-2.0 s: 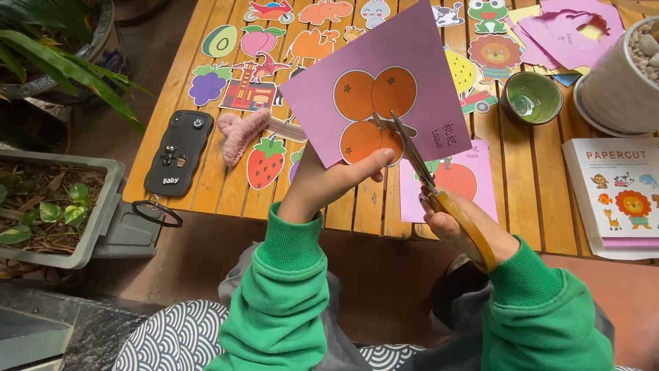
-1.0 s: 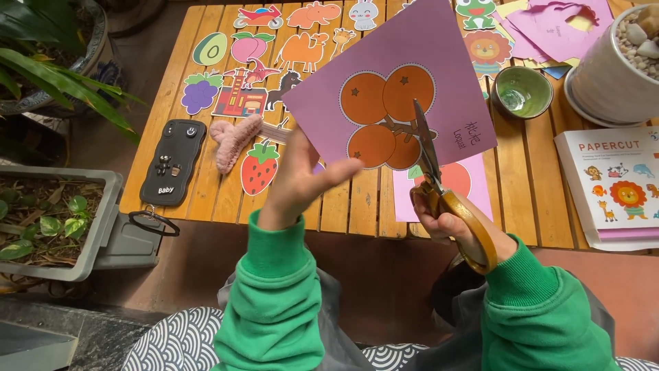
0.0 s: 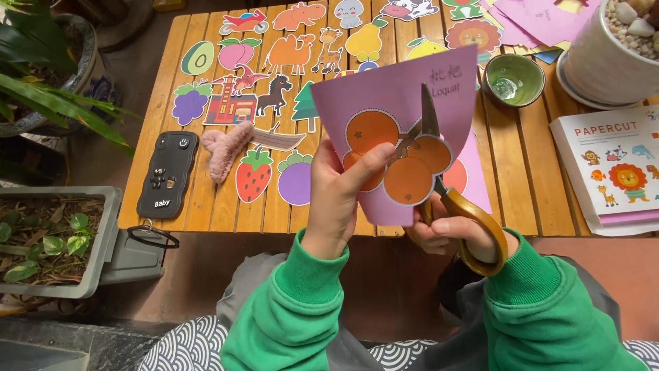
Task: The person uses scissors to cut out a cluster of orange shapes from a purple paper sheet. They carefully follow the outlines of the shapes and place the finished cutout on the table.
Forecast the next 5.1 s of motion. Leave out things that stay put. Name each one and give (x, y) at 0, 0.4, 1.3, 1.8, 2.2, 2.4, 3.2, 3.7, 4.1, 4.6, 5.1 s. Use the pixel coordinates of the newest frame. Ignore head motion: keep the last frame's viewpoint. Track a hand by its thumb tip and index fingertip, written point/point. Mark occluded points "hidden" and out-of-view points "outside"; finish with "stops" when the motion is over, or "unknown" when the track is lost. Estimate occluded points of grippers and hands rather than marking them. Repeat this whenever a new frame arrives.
purple paper sheet with orange loquats: (396, 147) (417, 147) (436, 139) (440, 138) (441, 139) (441, 138) (441, 138) (437, 138) (426, 136) (414, 140) (401, 151)
gold-handled scissors: (441, 188) (462, 192) (448, 149) (447, 150) (446, 150) (446, 149) (445, 150) (445, 149) (449, 153) (456, 177) (449, 184)
left hand: (389, 149)/(365, 124) (383, 144)/(383, 139) (417, 165)/(401, 143) (422, 163)/(403, 133) (423, 167)/(403, 138) (424, 168)/(403, 138) (423, 168)/(403, 138) (421, 169)/(403, 145) (403, 163)/(395, 156) (390, 160)/(382, 149) (379, 162)/(369, 143)
right hand: (436, 227)/(419, 229) (417, 230)/(435, 240) (426, 230)/(438, 239) (426, 234)/(437, 242) (429, 232)/(440, 242) (427, 232)/(438, 242) (428, 235)/(439, 245) (430, 232)/(442, 244) (426, 205)/(441, 221) (429, 198)/(444, 219) (423, 205)/(438, 214)

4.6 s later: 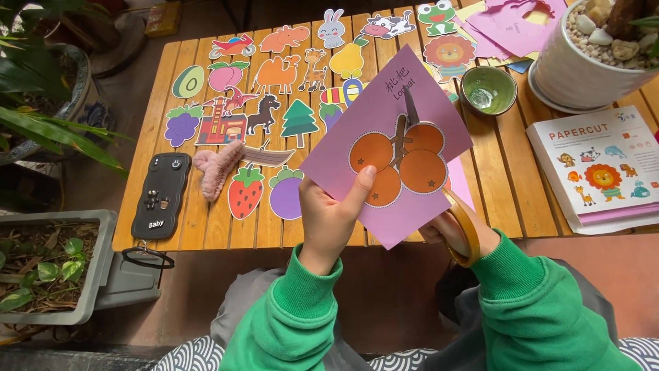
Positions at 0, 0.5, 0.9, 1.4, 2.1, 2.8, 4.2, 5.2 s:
purple paper sheet with orange loquats: (391, 150) (380, 162) (379, 162) (366, 166) (356, 169) (410, 125) (377, 133) (376, 135)
gold-handled scissors: (438, 183) (432, 191) (432, 191) (422, 187) (415, 190) (435, 182) (415, 181) (415, 181)
left hand: (370, 170)/(362, 160) (360, 173)/(350, 156) (360, 172)/(350, 152) (346, 172)/(334, 149) (330, 170)/(317, 147) (434, 235)/(430, 176) (388, 171)/(360, 144) (393, 179)/(370, 152)
right hand: (413, 205)/(429, 224) (409, 212)/(424, 220) (401, 222)/(426, 226) (414, 223)/(419, 222) (406, 223)/(413, 223) (389, 212)/(380, 172) (385, 208)/(387, 213) (390, 204)/(386, 204)

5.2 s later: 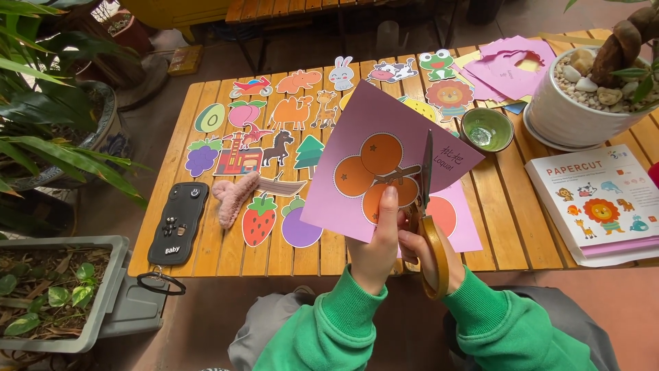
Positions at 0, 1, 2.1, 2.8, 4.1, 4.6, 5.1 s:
purple paper sheet with orange loquats: (385, 168) (358, 161) (346, 163) (350, 172) (348, 173) (353, 176) (356, 177)
gold-handled scissors: (422, 210) (404, 215) (400, 221) (398, 230) stops
left hand: (401, 209)/(379, 183) (376, 186)/(345, 154) (356, 190)/(333, 152) (345, 200)/(327, 158) (349, 200)/(334, 161) (353, 202)/(338, 159) (356, 195)/(340, 158)
right hand: (399, 232)/(395, 232) (389, 243)/(385, 237) (387, 248)/(399, 250) (391, 260)/(402, 262) (391, 255)/(401, 261) (391, 259)/(398, 266) (393, 262)/(387, 265)

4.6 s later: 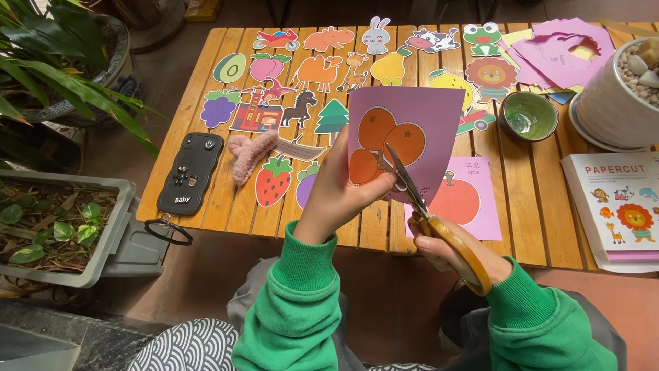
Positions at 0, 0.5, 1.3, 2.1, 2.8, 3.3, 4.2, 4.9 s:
purple paper sheet with orange loquats: (393, 144) (394, 146) (408, 137) (411, 136) (412, 138) (411, 133) (409, 173) (420, 163)
gold-handled scissors: (422, 212) (424, 212) (436, 204) (442, 202) (443, 202) (446, 198) (438, 222) (447, 210)
left hand: (389, 172)/(380, 123) (392, 166)/(380, 123) (412, 160)/(405, 137) (433, 161)/(432, 146) (434, 157)/(427, 136) (393, 186)/(408, 155) (380, 168)/(368, 139) (396, 160)/(382, 144)
right hand: (414, 237)/(418, 245) (418, 240)/(409, 243) (437, 233)/(418, 242) (447, 228)/(424, 244) (442, 226)/(444, 252) (441, 224)/(439, 245) (452, 253)/(433, 271) (454, 232)/(448, 258)

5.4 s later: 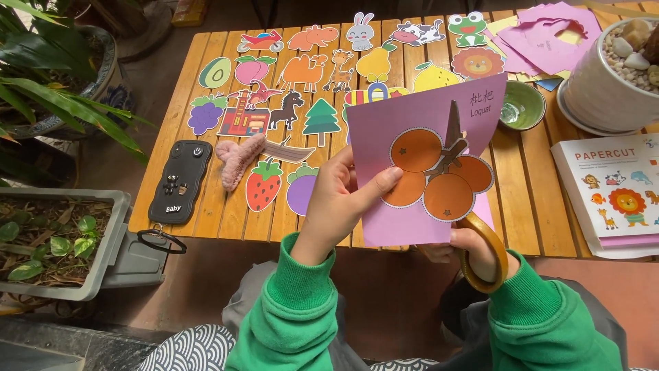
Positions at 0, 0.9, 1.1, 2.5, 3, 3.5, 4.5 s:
purple paper sheet with orange loquats: (424, 163) (419, 164) (417, 163) (441, 199) (423, 285) (426, 315) (426, 311)
gold-handled scissors: (460, 201) (455, 197) (452, 198) (457, 232) (443, 332) (447, 360) (448, 351)
left hand: (402, 170)/(391, 159) (394, 167)/(386, 151) (390, 166)/(382, 151) (358, 241)/(370, 195) (401, 321)/(377, 284) (401, 345)/(385, 318) (400, 342)/(383, 312)
right hand: (426, 236)/(446, 250) (428, 226)/(444, 245) (429, 224)/(445, 240) (436, 238)/(454, 276) (416, 343)/outside outside (420, 369)/outside

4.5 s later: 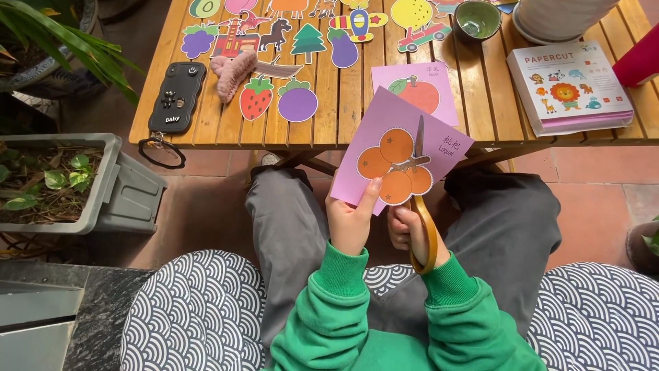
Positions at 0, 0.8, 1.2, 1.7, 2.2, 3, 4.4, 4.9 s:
purple paper sheet with orange loquats: (398, 154) (388, 160) (388, 159) (385, 161) (381, 161) (370, 167) (369, 183) (367, 184)
gold-handled scissors: (417, 192) (407, 195) (410, 196) (409, 198) (408, 197) (403, 203) (407, 212) (405, 211)
left hand: (378, 182)/(365, 161) (371, 181)/(360, 165) (367, 180)/(357, 163) (362, 182)/(352, 164) (361, 182)/(351, 166) (348, 183)/(340, 170) (346, 194)/(342, 188) (346, 193)/(340, 186)
right hand: (395, 207)/(404, 231) (391, 204)/(404, 230) (393, 209)/(405, 227) (395, 211)/(403, 225) (393, 209)/(404, 233) (394, 217)/(395, 229) (396, 228)/(416, 246) (398, 229)/(418, 246)

